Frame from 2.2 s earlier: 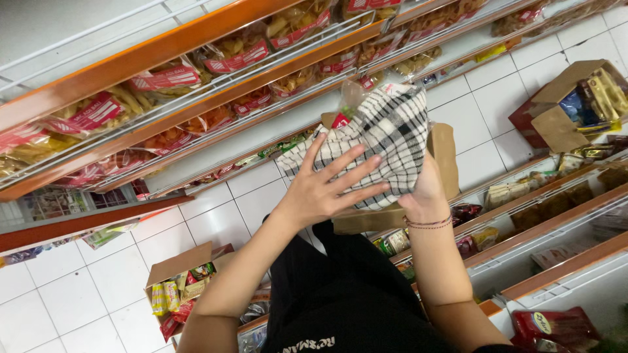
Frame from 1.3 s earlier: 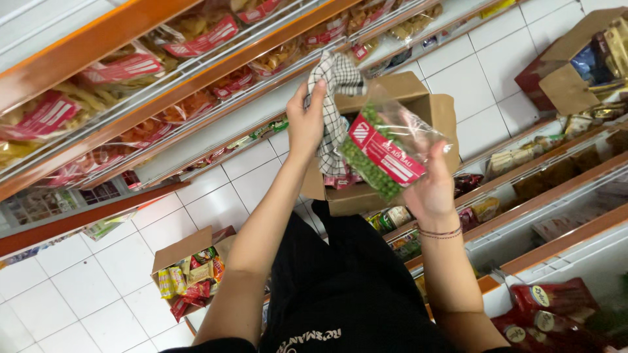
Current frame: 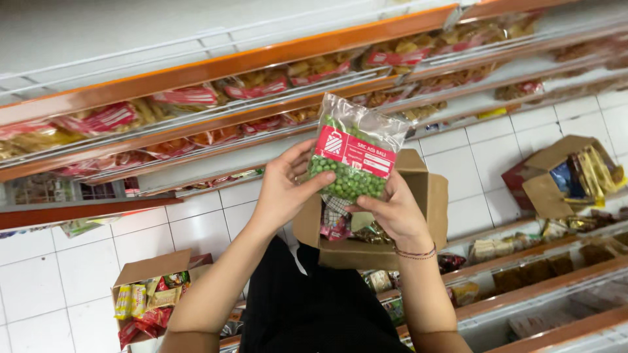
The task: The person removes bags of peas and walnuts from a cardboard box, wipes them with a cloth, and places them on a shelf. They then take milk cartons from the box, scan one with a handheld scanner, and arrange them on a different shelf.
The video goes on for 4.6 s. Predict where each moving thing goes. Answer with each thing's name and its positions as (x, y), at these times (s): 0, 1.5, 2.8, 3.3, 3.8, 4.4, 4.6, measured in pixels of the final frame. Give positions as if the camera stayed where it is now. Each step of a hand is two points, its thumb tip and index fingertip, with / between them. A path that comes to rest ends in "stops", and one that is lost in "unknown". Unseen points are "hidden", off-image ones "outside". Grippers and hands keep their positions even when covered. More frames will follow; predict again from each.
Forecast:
bag of green peas with red label: (355, 150) outside (110, 44) stops
green spray bottle: hidden hidden (414, 219) (414, 219) (414, 219) (391, 203) (386, 197)
left hand: (334, 180)/(325, 138) (171, 48)/(160, 17) (298, 120)/(299, 104) (417, 222)/(425, 216) (389, 231)/(400, 214) (384, 207)/(372, 195) (384, 197)/(379, 196)
right hand: (358, 198)/(363, 159) (231, 40)/outside (364, 114)/(366, 98) (463, 248)/(465, 242) (429, 249)/(431, 243) (402, 238)/(404, 232) (389, 233)/(390, 230)

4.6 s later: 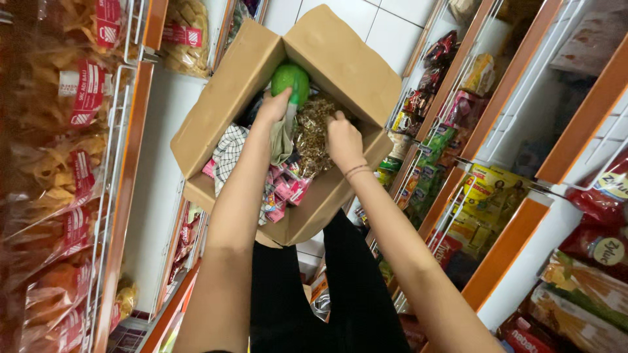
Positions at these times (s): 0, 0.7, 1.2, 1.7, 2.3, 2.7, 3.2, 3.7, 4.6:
green spray bottle: (290, 84) (295, 87) (287, 107) stops
pale green cloth: (283, 139) (300, 179) stops
clear bag of walnuts: (313, 137) (324, 138) (311, 181) outside outside outside outside outside outside
left hand: (294, 81)/(292, 79) (288, 103)/(282, 98) (260, 212)/(275, 183) outside unknown
right hand: (334, 133)/(331, 127) (349, 148)/(352, 144) (396, 227)/(394, 222) outside unknown

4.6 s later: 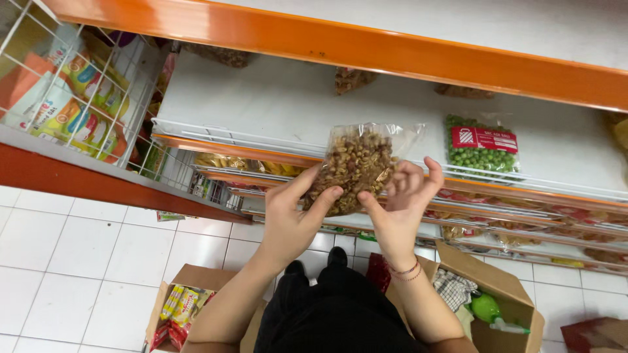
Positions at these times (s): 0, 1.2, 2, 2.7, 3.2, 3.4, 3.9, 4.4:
clear bag of walnuts: (359, 169) (368, 134) (380, 115) (375, 118) (376, 109) (376, 110) (382, 129) (382, 129)
left hand: (338, 189)/(331, 166) (346, 172)/(336, 123) (356, 127)/(356, 105) (351, 135)/(344, 138) (360, 141)/(353, 137) (361, 144)/(353, 146) (371, 151)/(369, 135) (437, 258)/(440, 251)
right hand: (358, 193)/(422, 157) (388, 172)/(412, 121) (404, 133)/(406, 106) (404, 139)/(407, 146) (395, 135)/(393, 133) (383, 151)/(387, 145) (426, 149)/(427, 137) (486, 277)/(492, 269)

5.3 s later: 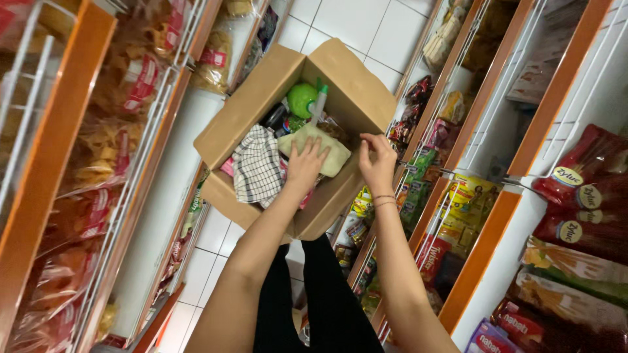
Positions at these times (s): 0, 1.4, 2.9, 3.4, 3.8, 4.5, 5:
pale green cloth: (316, 150) (265, 165) outside outside outside outside outside
clear bag of walnuts: (334, 130) (322, 152) (168, 348) outside outside outside (129, 344)
left hand: (317, 162)/(329, 144) (267, 179)/(261, 163) outside outside outside outside outside
right hand: (365, 141)/(363, 136) (334, 142)/(327, 125) outside/(122, 318) outside/(48, 338) outside outside/(77, 340) (170, 342)/(116, 317)

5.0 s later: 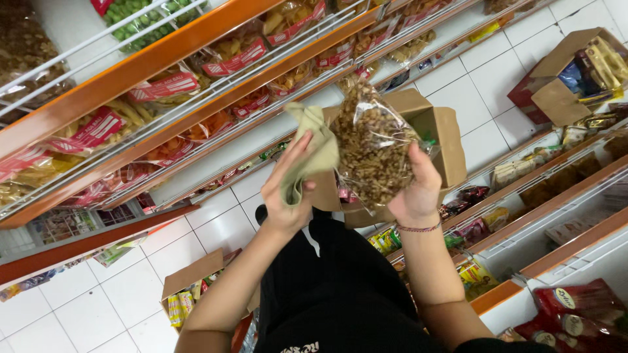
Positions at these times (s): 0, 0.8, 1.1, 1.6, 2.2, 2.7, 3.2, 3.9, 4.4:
black and white checkered cloth: (359, 150) (359, 150) (359, 150) (359, 150) (409, 162) (401, 142) (371, 135) (328, 151) (371, 180)
pale green cloth: (309, 152) (393, 188) (388, 194) (404, 181) hidden hidden hidden (386, 194) (386, 194)
clear bag of walnuts: (373, 147) (443, 154) (488, 190) (458, 206) (437, 188) (422, 192) (420, 170) (366, 154) (360, 137)
left hand: (329, 187)/(319, 148) (386, 216)/(414, 195) (396, 188)/(394, 185) (404, 175)/(409, 154) (400, 182)/(420, 157) (414, 184)/(427, 150) (364, 200)/(379, 174) (352, 189)/(328, 157) (344, 233)/(395, 211)
right hand: (413, 147)/(388, 128) (499, 165)/(472, 141) (516, 210)/(512, 185) (486, 219)/(478, 204) (454, 201)/(444, 187) (448, 174)/(425, 155) (452, 158)/(417, 128) (391, 149)/(397, 125) (416, 159)/(392, 150)

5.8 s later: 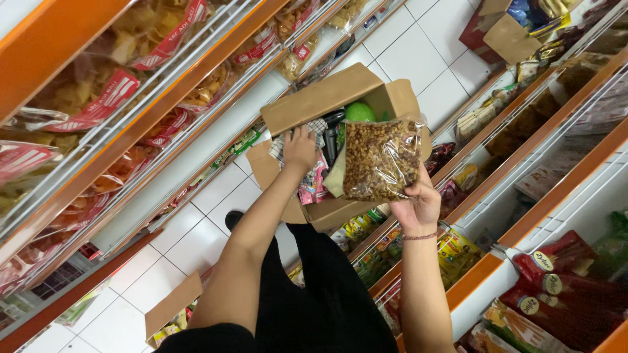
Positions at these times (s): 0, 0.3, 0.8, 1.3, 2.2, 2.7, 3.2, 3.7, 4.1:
black and white checkered cloth: (297, 142) (294, 157) (294, 157) (294, 157) (294, 157) (294, 157) (294, 157) (294, 157) hidden
clear bag of walnuts: (382, 160) (367, 148) (299, 186) (154, 241) outside outside outside outside outside
left hand: (318, 152)/(311, 133) (329, 133)/(337, 136) (272, 197)/(258, 173) (102, 253)/(82, 248) outside outside outside outside outside
right hand: (409, 190)/(401, 144) (391, 190)/(387, 136) (349, 157)/(332, 151) (232, 174)/(225, 171) (41, 271)/(32, 234) outside outside outside outside

